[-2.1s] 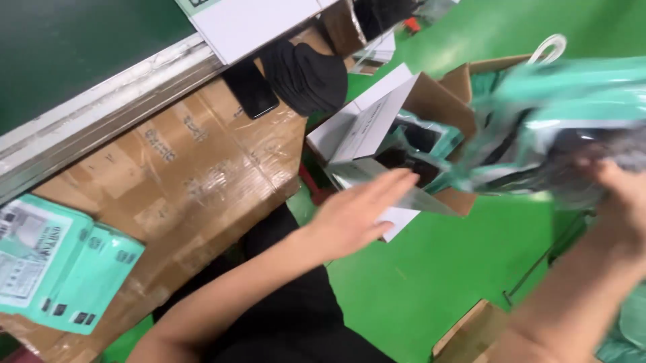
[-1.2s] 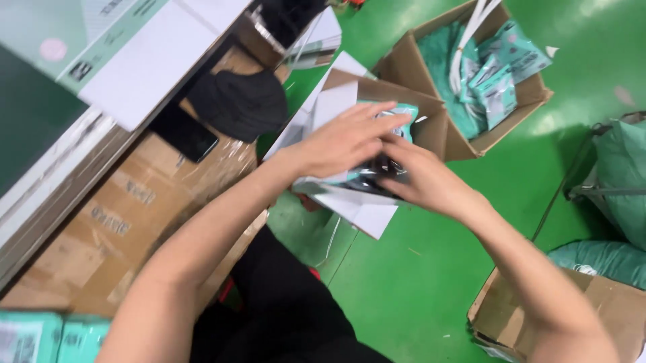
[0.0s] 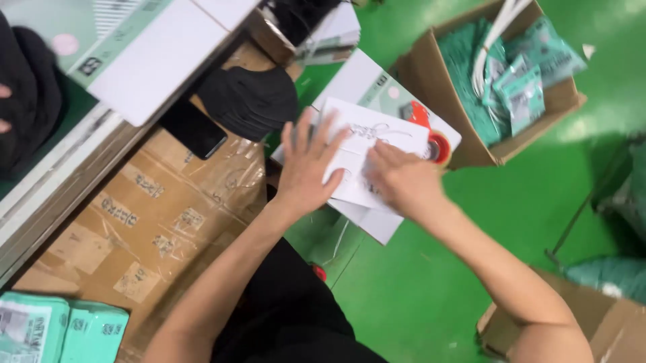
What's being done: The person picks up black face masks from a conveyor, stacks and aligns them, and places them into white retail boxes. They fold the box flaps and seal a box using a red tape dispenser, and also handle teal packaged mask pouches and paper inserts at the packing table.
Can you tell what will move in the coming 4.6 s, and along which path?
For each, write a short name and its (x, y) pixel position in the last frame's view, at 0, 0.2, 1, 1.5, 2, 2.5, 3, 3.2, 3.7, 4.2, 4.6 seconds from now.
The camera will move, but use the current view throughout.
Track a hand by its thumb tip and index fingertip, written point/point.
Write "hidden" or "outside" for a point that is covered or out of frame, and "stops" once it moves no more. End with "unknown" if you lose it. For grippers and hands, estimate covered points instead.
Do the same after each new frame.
white retail box: (368, 153) (374, 168) (377, 172) (357, 159) (353, 160) (328, 157) (322, 161) (320, 153) (336, 135) (309, 130) (351, 101)
black fabric scrap: hidden hidden outside (344, 167) (344, 167) (344, 167) (344, 167) (344, 167) (344, 167) (344, 167) (338, 109)
red tape dispenser: (431, 139) (431, 139) (431, 139) (410, 128) (455, 142) (411, 173) (301, 158) (299, 154) (393, 157) (390, 169) (463, 149)
left hand: (340, 174)/(340, 131) (339, 179)/(345, 143) (338, 179)/(345, 147) (322, 171)/(329, 137) (315, 169)/(324, 140) (373, 144)/(365, 152) (276, 131)/(270, 143) (281, 140)/(259, 116) (327, 161)/(290, 80) (371, 185)/(367, 167) (309, 115)/(304, 94)
right hand: (370, 166)/(377, 150) (358, 65)/(359, 76) outside (424, 138)/(426, 134) (499, 141)/(473, 135) (459, 175)/(439, 167) (360, 145)/(367, 150) (359, 136)/(365, 143) (426, 151)/(434, 152) (380, 177)/(405, 180) (458, 150)/(452, 161)

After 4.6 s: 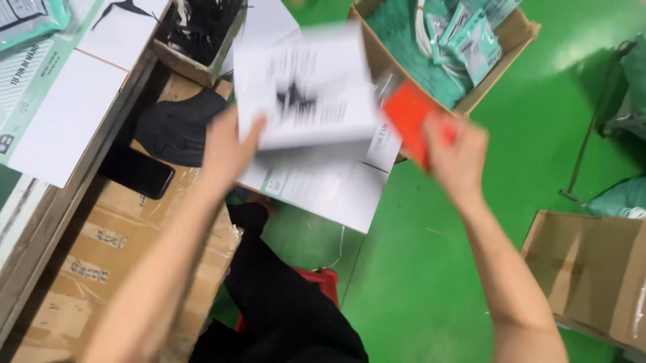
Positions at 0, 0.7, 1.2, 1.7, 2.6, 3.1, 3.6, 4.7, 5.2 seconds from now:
red tape dispenser: (416, 121) (314, 116) (314, 116) (314, 116) (314, 116) (314, 116) (332, 125) (378, 132) (378, 132)
stack of flat box blanks: (323, 182) (322, 118) (353, 142) (381, 101) (388, 101) (376, 97) (343, 120) (354, 187) (354, 187)
white retail box: hidden hidden hidden hidden hidden hidden hidden (360, 125) (344, 144)
left hand: (260, 114)/(252, 94) (314, 178)/(309, 175) (313, 174)/(306, 168) (332, 87)/(303, 77) (325, 100)/(299, 88) (318, 82)/(299, 66) (293, 92)/(285, 84) (295, 74)/(289, 65) (304, 39)/(283, 30)
right hand: (429, 117)/(429, 129) (353, 103)/(358, 86) (416, 95)/(422, 116) (432, 143)/(421, 156) (443, 136)/(422, 133) (439, 135)/(439, 127) (338, 156)/(360, 139) (410, 163)/(405, 140) (397, 178)/(392, 154)

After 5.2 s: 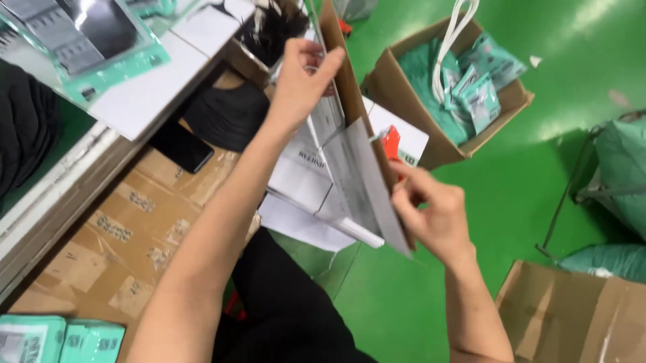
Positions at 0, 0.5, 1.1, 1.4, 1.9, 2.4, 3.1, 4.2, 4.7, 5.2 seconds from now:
red tape dispenser: (391, 146) (416, 137) (436, 130) (443, 128) (456, 130) (380, 126) (448, 126) hidden hidden hidden
white retail box: (358, 151) (387, 141) (364, 131) (366, 137) (354, 138) (345, 132) (333, 109) (330, 86) (355, 167) (204, 218)
left hand: (334, 56)/(316, 49) (342, 175)/(356, 163) (323, 151)/(330, 113) (323, 152)/(330, 117) (383, 129)/(369, 112) (308, 113)/(301, 126) (312, 147)/(302, 73) (207, 98)/(241, 85) (353, 198)/(356, 157) (130, 136)/(17, 90)
right hand: (405, 185)/(402, 161) (410, 131)/(433, 99) (405, 156)/(416, 150) (451, 139)/(441, 136) (505, 125)/(473, 115) (418, 104)/(415, 112) (462, 123)/(462, 122) (413, 148)/(407, 120) (421, 203)/(421, 170) (381, 255)/(395, 240)

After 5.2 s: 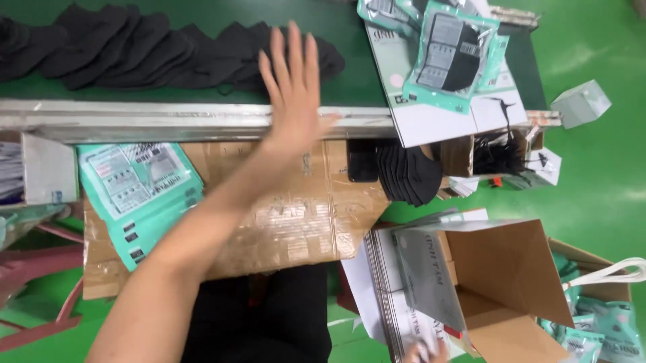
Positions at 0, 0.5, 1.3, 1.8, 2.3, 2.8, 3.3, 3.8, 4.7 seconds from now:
stack of black masks: (293, 58) (329, 203) (251, 164) (254, 178) (231, 196) (256, 190) (274, 209) (269, 198) (204, 200)
left hand: (339, 119)/(315, 50) (316, 195)/(335, 187) (233, 183)/(229, 157) (233, 182)/(226, 157) (212, 231)/(197, 210) (257, 217)/(217, 163) (258, 215)/(251, 200) (264, 202)/(229, 151) (146, 198)/(142, 195)
right hand: (405, 333)/(425, 328) (317, 194)/(340, 161) (367, 146)/(378, 117) (296, 169)/(310, 119) (243, 203)/(247, 174) (252, 218)/(275, 151) (333, 170)/(323, 165) (259, 211)/(292, 161) (208, 187)/(210, 184)

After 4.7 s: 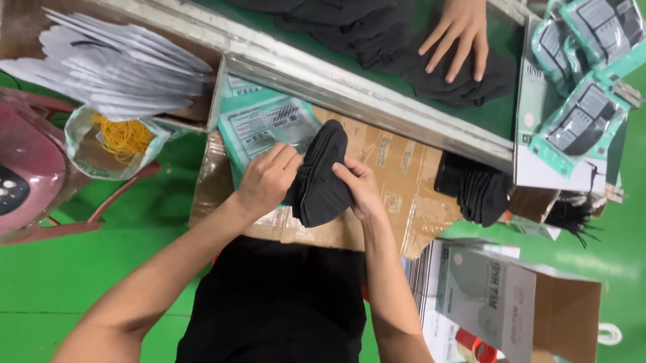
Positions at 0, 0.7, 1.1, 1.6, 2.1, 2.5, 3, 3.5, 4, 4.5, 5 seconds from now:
stack of black masks: (323, 176) (345, 167) (362, 127) (370, 196) (359, 205) (359, 209) (375, 173) (400, 157) stops
teal mask pouch: (271, 131) (321, 135) (355, 127) (391, 186) (376, 198) (372, 199) (381, 172) (403, 155) stops
stack of black masks: hidden hidden hidden hidden hidden hidden (437, 47) (428, 213) (353, 177) (340, 234) (338, 177)
left hand: (294, 165)/(295, 161) (331, 173)/(321, 162) (366, 194)/(365, 186) (385, 177)/(385, 170) (388, 171)/(382, 175) (395, 179)/(391, 178) (436, 71)/(461, 10) (404, 204)/(441, 186) (342, 195)/(341, 132) (314, 212)/(319, 203) (327, 193)/(321, 133)
right hand: (335, 167)/(335, 164) (355, 169)/(372, 155) (371, 182)/(366, 179) (431, 198)/(458, 184) (421, 187)/(418, 186) (419, 183)/(415, 183) (425, 176)/(456, 167) (399, 193)/(413, 161) (350, 188)/(366, 156) (344, 169)/(346, 151) (333, 198)/(367, 150)

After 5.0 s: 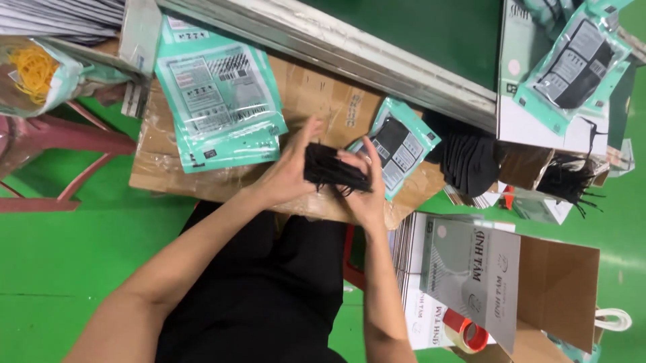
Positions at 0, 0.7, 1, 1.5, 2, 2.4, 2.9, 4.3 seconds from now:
stack of black masks: (336, 168) (340, 151) (296, 150) (277, 156) (311, 129) (334, 90) (315, 164) (406, 132)
teal mask pouch: (219, 98) (219, 98) (224, 96) (254, 93) (285, 73) (317, 79) (337, 162) (415, 140)
left hand: (324, 185)/(319, 122) (299, 163)/(294, 122) (244, 144)/(248, 134) (257, 131)/(257, 122) (288, 138)/(286, 127) (325, 190)/(330, 192) (333, 164)/(341, 152) (342, 147)/(380, 141)
right hand: (330, 191)/(367, 141) (352, 162)/(362, 142) (317, 147)/(325, 151) (290, 145)/(305, 136) (333, 137)/(348, 128) (329, 156)/(326, 146) (364, 171)/(366, 163) (359, 148)/(377, 116)

